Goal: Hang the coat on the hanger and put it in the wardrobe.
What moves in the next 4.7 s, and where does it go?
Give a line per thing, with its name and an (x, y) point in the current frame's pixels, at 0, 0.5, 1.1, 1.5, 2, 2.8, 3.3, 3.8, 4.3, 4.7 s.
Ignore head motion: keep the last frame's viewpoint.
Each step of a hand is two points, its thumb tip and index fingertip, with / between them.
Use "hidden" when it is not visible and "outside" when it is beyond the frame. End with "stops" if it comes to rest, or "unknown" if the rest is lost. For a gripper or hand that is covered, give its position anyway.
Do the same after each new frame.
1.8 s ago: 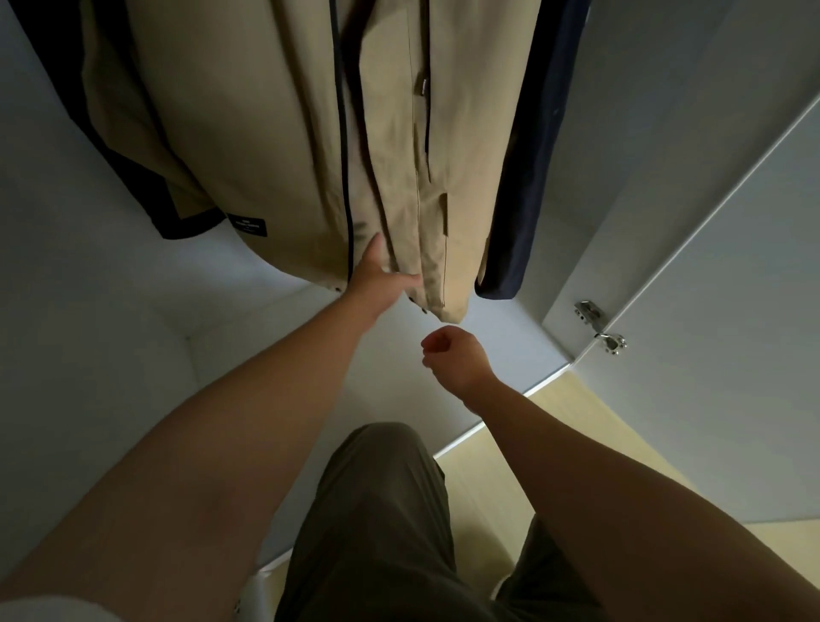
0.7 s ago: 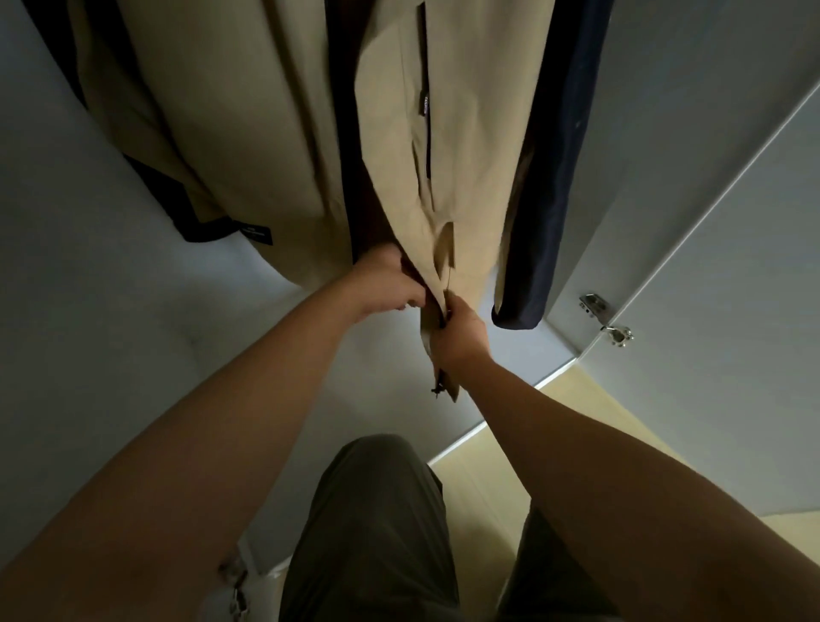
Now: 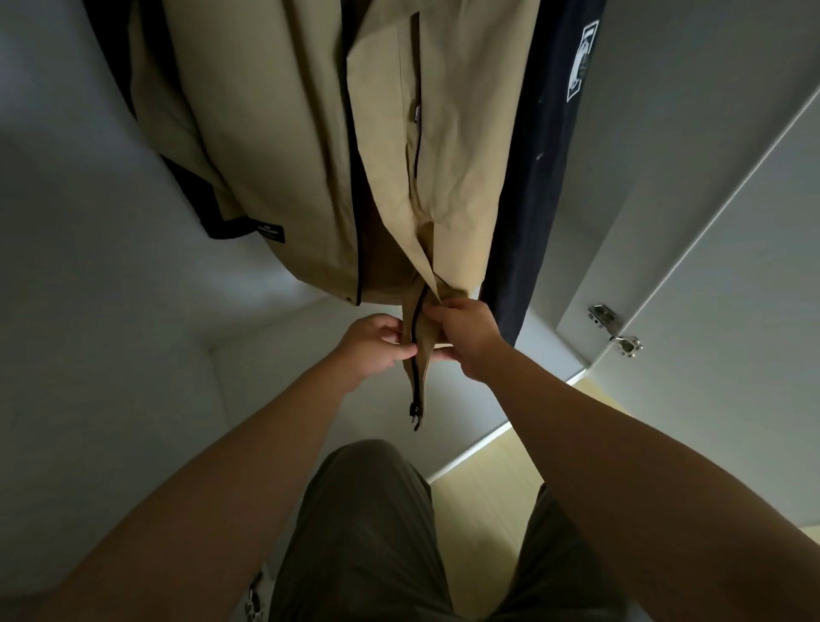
tan and black jacket with its hanger: (359, 147) (373, 148) (366, 155) (363, 157) (359, 159) (373, 182) (364, 196) (363, 201) stops
left hand: (417, 350)/(410, 336) (411, 348)/(400, 343) (393, 345)/(396, 331) (398, 334)/(397, 327) (360, 312)/(360, 320) (377, 318)/(375, 324) (391, 357)/(379, 375) (397, 358)/(394, 358) stops
right hand: (426, 310)/(424, 312) (444, 288)/(438, 283) (383, 327)/(393, 348) (408, 329)/(404, 372) (405, 356)/(391, 360) (427, 379)/(420, 375) (422, 380)/(418, 372) (414, 377)/(412, 371) (409, 373)/(415, 365) (409, 369)/(416, 362)

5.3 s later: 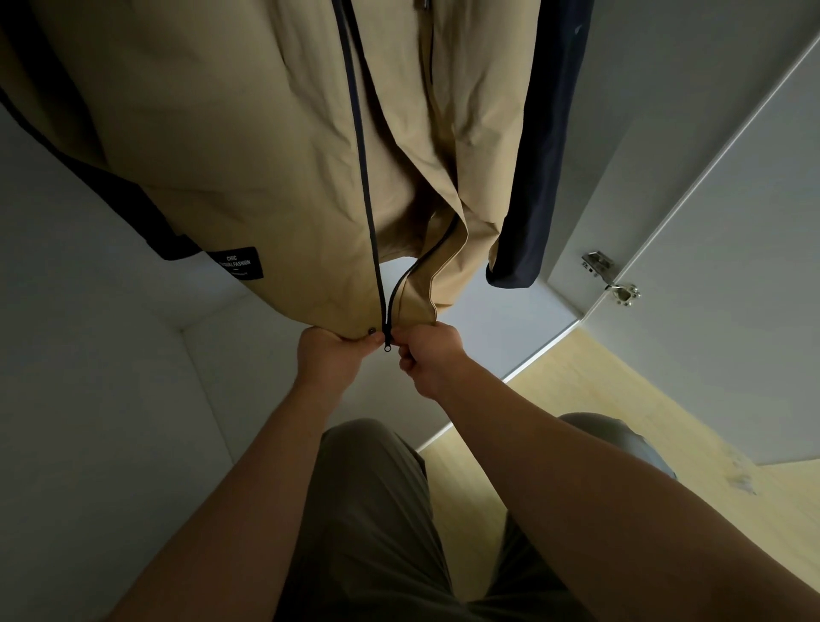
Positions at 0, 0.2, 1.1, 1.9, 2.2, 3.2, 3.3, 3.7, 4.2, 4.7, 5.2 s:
tan and black jacket with its hanger: (327, 151) (328, 149) (325, 153) (326, 154) (332, 148) (324, 137) (325, 134) (327, 112) (325, 65) (325, 43) (302, 56)
left hand: (385, 335)/(371, 331) (384, 323)/(372, 323) (369, 329)/(358, 342) (357, 325)/(358, 334) (359, 330)/(358, 342) (360, 351)/(352, 346) (360, 347)/(349, 342) (353, 311)/(344, 331) (363, 260)/(345, 253) (356, 258)/(348, 258) (347, 252)/(336, 257)
right hand: (395, 342)/(400, 335) (394, 336)/(394, 334) (384, 349)/(386, 343) (402, 346)/(390, 342) (379, 342)/(375, 339) (386, 298)/(385, 295) (385, 296)/(383, 298) (381, 241)/(379, 240) (365, 237)/(364, 256) (371, 191)/(372, 150) (437, 196)/(427, 237)

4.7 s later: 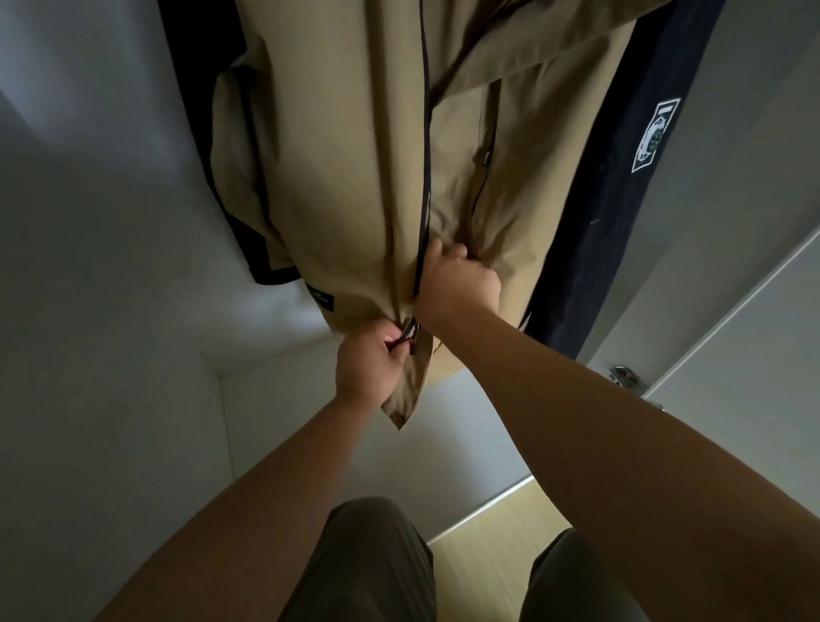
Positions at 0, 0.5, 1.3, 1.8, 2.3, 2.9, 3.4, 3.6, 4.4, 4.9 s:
tan and black jacket with its hanger: (416, 180) (397, 185) (402, 166) (428, 120) (437, 48) (440, 16) (450, 29) (438, 25) outside outside
left hand: (407, 343)/(400, 342) (399, 335)/(391, 339) (404, 346)/(388, 358) (427, 278)/(414, 288) (437, 202)/(413, 223) (425, 64)/(415, 46) (410, 38)/(409, 38) (400, 42)/(400, 33) outside outside
right hand: (432, 290)/(438, 258) (487, 302)/(473, 334) (414, 321)/(427, 320) (423, 239)/(425, 249) (432, 110)/(429, 110) outside outside outside unknown

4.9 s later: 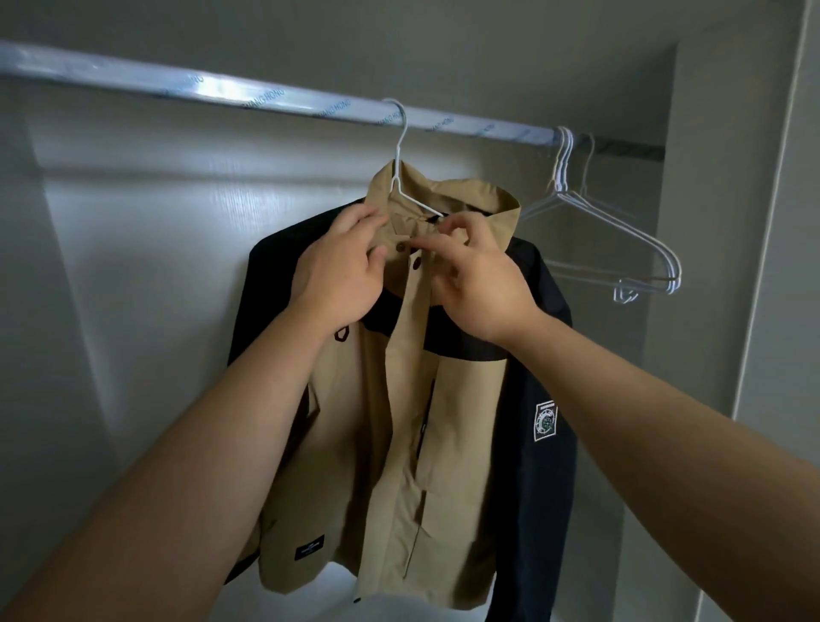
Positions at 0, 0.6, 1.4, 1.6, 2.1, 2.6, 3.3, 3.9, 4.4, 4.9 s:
tan and black jacket with its hanger: (404, 391) (403, 398) (400, 398) (397, 398) (402, 400) (403, 400) (408, 466) (416, 503) (401, 502) (408, 503)
left hand: (380, 247)/(384, 213) (389, 248)/(404, 242) (402, 255)/(406, 244) (398, 251)/(400, 247) (393, 247)/(398, 252) (303, 509)/(304, 499) (368, 607)/(372, 594) outside outside outside
right hand: (433, 266)/(417, 236) (412, 257)/(426, 253) (403, 255)/(418, 249) (397, 249)/(417, 253) (394, 249)/(408, 259) (405, 467)/(408, 453) outside outside outside outside

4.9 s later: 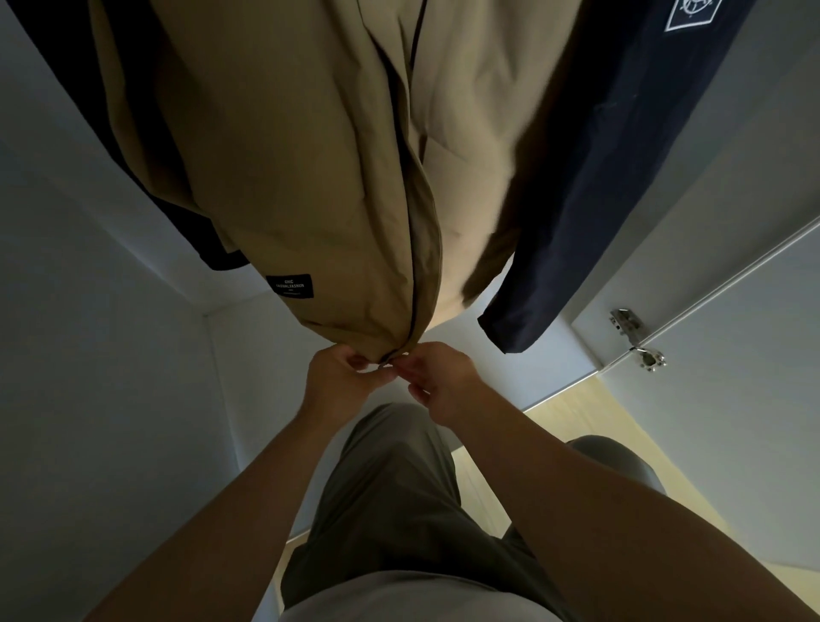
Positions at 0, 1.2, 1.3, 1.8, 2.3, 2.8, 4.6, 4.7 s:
tan and black jacket with its hanger: (384, 160) outside outside outside outside outside hidden hidden
left hand: (397, 370)/(379, 372) outside unknown

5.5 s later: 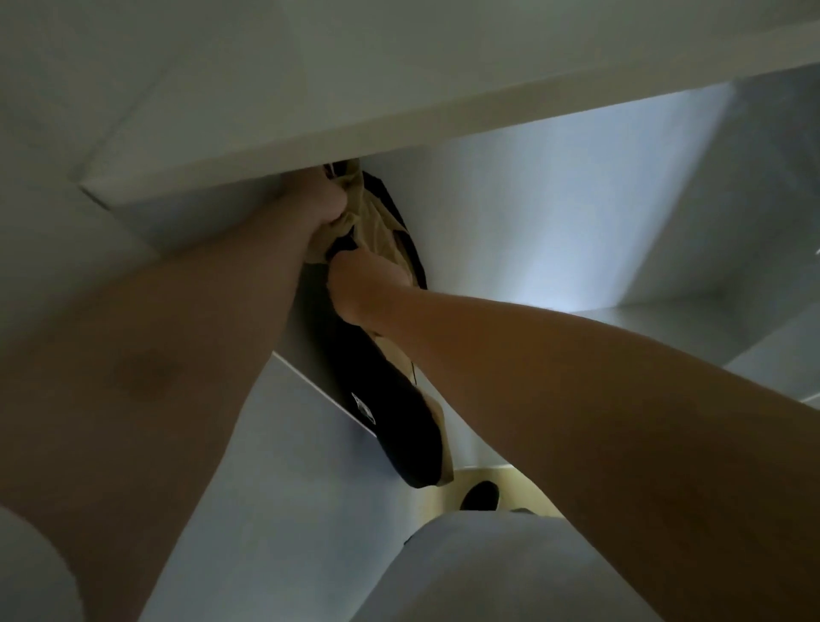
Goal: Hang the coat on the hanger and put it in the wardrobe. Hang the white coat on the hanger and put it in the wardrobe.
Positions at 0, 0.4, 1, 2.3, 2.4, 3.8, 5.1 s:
tan and black jacket with its hanger: (378, 340) (407, 321) hidden hidden hidden hidden hidden
left hand: (333, 200)/(322, 179) (487, 181)/(472, 176) outside unknown
right hand: (338, 282)/(340, 264) (473, 286)/(473, 309) outside unknown

